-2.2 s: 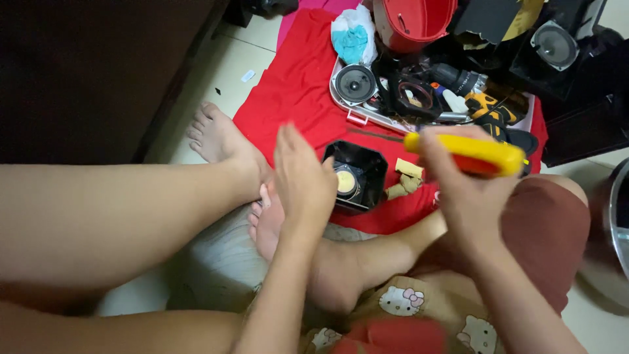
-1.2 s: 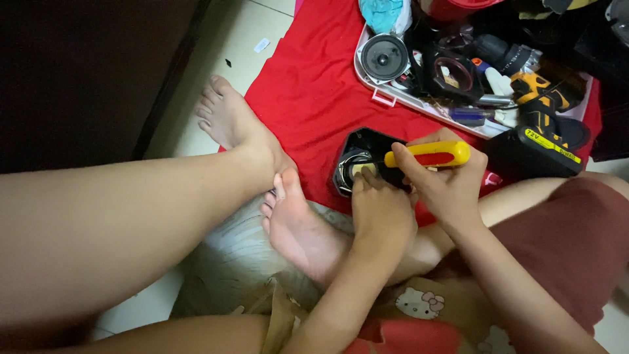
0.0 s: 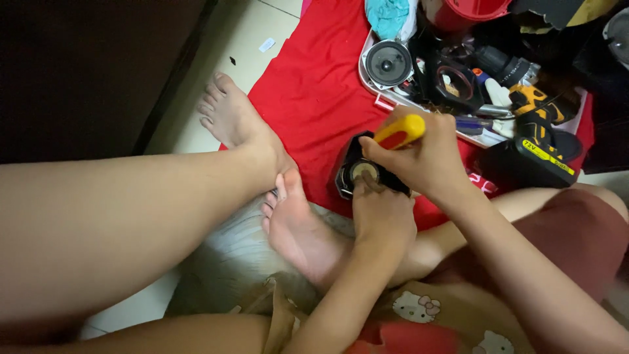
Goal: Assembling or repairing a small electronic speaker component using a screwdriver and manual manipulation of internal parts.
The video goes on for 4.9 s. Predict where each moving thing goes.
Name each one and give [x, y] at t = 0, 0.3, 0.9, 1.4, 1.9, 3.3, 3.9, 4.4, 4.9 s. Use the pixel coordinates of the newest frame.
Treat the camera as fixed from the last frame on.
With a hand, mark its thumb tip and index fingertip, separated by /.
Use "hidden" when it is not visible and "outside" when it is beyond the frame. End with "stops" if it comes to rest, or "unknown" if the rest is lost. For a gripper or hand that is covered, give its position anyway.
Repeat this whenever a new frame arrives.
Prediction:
yellow and red screwdriver: [386, 139] [372, 124] [394, 147] [379, 141] [395, 144] [384, 140] [369, 141] [390, 147] [382, 153]
black speaker housing with driver: [368, 168] [369, 170] [368, 170] [363, 170] [368, 167] [388, 207] stops
left hand: [411, 201]/[389, 192] [413, 204]/[387, 196] [407, 208]/[394, 211] [400, 209]/[396, 214] [397, 200]/[395, 215] [398, 148]/[373, 123] [381, 153]/[370, 145] [413, 164]/[399, 149] [401, 157]/[392, 163]
right hand: [362, 145]/[381, 137] [345, 139]/[366, 128] [370, 151]/[386, 146] [356, 153]/[371, 143] [371, 159]/[386, 147] [352, 140]/[384, 154] [352, 137]/[387, 134] [377, 142]/[410, 146] [380, 161]/[411, 159]

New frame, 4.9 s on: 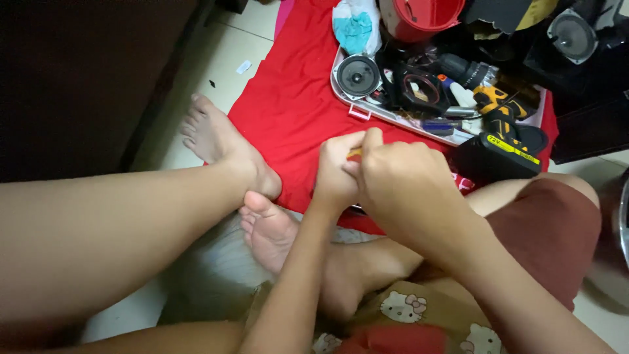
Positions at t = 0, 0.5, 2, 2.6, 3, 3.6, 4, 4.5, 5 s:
yellow and red screwdriver: [355, 154] [331, 135] hidden hidden [348, 144] [356, 146] hidden hidden hidden
left hand: [374, 157]/[366, 164] [361, 141]/[343, 150] [344, 141]/[333, 158] [347, 136]/[339, 155] [357, 141]/[351, 156] [353, 146]/[351, 160] [344, 139]/[337, 152] [355, 143]/[349, 150] [344, 138]/[344, 149]
right hand: [351, 162]/[380, 158] [331, 147]/[354, 148] [340, 158]/[348, 148] [330, 144]/[346, 146] [337, 150]/[348, 148] [356, 169]/[354, 155] [328, 142]/[353, 141] [318, 132]/[341, 132] [323, 153]/[337, 143]

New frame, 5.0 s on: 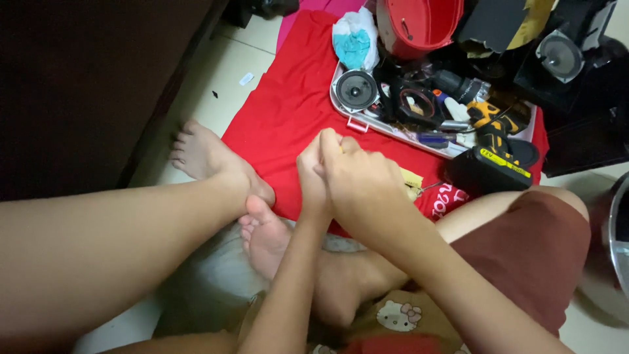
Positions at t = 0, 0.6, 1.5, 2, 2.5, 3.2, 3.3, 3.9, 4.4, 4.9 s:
yellow and red screwdriver: hidden [347, 143] hidden hidden hidden hidden hidden [345, 140] [456, 156] [395, 146]
black speaker housing with driver: hidden hidden hidden hidden hidden hidden hidden [357, 210] [357, 210] [344, 176]
left hand: [343, 146]/[343, 156] [343, 145]/[338, 162] [348, 153]/[351, 145] [349, 151]/[333, 173] [337, 146]/[336, 162] [333, 144]/[337, 162] [334, 144]/[337, 162] [363, 154]/[344, 150] [315, 134]/[319, 136] [312, 148]/[321, 150]
right hand: [323, 161]/[336, 151] [340, 171]/[344, 150] [344, 162]/[356, 147] [332, 173]/[340, 158] [332, 165]/[340, 149] [333, 161]/[336, 150] [328, 162]/[339, 147] [334, 141]/[363, 142] [500, 149]/[495, 165] [350, 180]/[349, 175]

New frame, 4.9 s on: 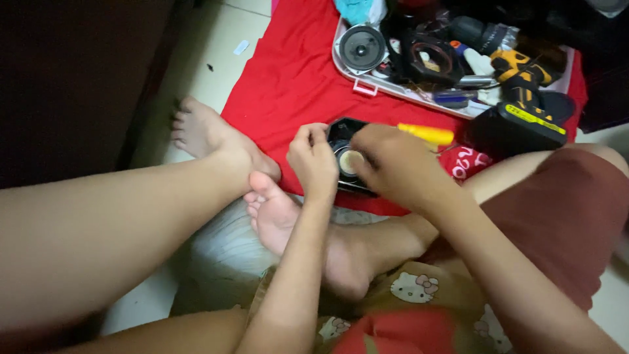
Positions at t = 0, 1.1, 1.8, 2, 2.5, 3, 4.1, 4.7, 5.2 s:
black speaker housing with driver: [351, 155] [353, 158] [353, 157] [354, 157] [356, 155] [360, 154] [389, 147] [378, 147] [348, 169]
black speaker cover with round hole: [430, 60] [430, 60] [430, 60] [430, 60] [430, 60] [430, 60] [430, 60] [482, 27] [406, 91]
left hand: [317, 127]/[328, 128] [320, 135]/[329, 134] [321, 134]/[330, 133] [322, 134]/[329, 133] [320, 128]/[330, 129] [326, 116]/[328, 128] [374, 107]/[366, 117] [366, 104]/[355, 117] [338, 57]/[357, 65]
right hand: [358, 160]/[357, 155] [358, 174]/[356, 155] [355, 175]/[358, 154] [357, 173]/[359, 156] [357, 175]/[359, 155] [359, 167]/[359, 154] [421, 98]/[420, 97] [501, 65]/[506, 41] [425, 115]/[402, 99]

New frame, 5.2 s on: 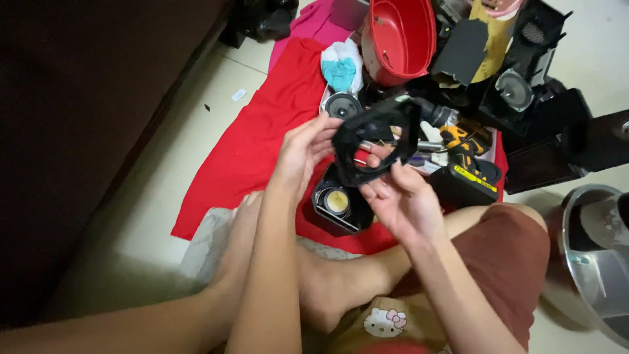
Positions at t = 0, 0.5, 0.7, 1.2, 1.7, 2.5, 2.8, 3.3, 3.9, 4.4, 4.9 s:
black speaker housing with driver: [341, 200] [341, 200] [341, 200] [328, 174] [337, 199] [321, 186] [336, 190] [316, 193] [318, 188] [301, 186] [301, 186]
black speaker cover with round hole: [375, 143] [337, 193] [353, 201] [422, 207] [415, 210] [420, 202] [422, 197] [422, 196] [366, 180] [315, 182] [313, 178]
left hand: [329, 111]/[339, 119] [334, 141]/[333, 151] [356, 148]/[358, 153] [292, 176]/[292, 180] [324, 174]/[332, 162] [348, 166]/[351, 171] [332, 158]/[346, 153] [331, 165]/[334, 172] [317, 170]/[318, 154] [277, 152]/[270, 145] [289, 158]/[286, 147]
right hand: [396, 160]/[377, 147] [359, 193]/[320, 188] [396, 180]/[344, 181] [460, 201]/[425, 180] [452, 190]/[405, 187] [456, 195]/[415, 182] [460, 193]/[420, 179] [464, 191]/[419, 178] [349, 227]/[371, 145] [318, 227]/[304, 146] [315, 222]/[297, 141]

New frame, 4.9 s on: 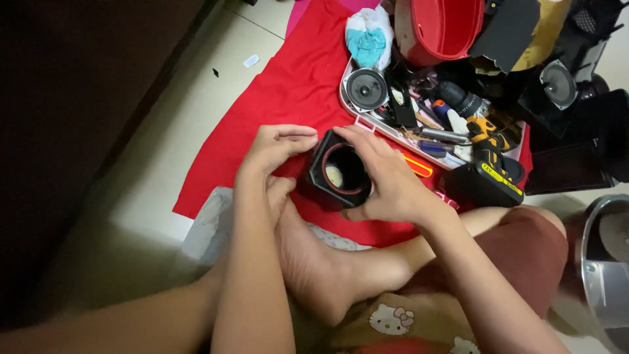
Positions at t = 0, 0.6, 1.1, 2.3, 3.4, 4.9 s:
left hand: [316, 142]/[314, 129] [312, 143]/[309, 132] [308, 137]/[305, 132] [308, 136]/[303, 135] [303, 135]/[299, 134] [303, 136]/[298, 135]
right hand: [345, 219]/[334, 127] [320, 212]/[322, 120] [320, 201]/[325, 140] [322, 206]/[320, 142] [314, 199]/[323, 143] [315, 197]/[324, 144]

